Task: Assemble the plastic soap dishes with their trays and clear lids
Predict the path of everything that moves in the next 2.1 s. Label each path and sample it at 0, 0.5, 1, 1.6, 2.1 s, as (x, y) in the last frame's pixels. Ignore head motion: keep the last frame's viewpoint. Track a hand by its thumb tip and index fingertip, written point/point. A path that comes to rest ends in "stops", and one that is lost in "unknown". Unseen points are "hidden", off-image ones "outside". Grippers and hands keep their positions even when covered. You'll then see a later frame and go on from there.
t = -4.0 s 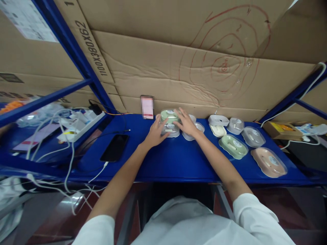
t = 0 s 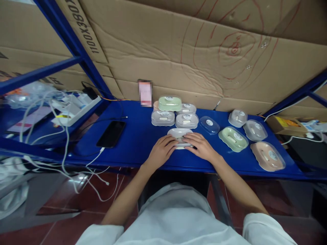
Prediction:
lavender slotted soap tray: (180, 137) (182, 137) (181, 137) (181, 143) (178, 146)
clear plastic lid: (209, 125) (209, 125) (209, 125) (201, 135) (178, 143)
left hand: (175, 147)/(179, 143) (176, 147)/(181, 142) (177, 147)/(181, 143) (177, 151)/(175, 135) (178, 152)/(176, 134)
right hand: (185, 149)/(181, 141) (186, 148)/(183, 137) (187, 146)/(183, 139) (201, 141)/(201, 131) (185, 151)/(177, 142)

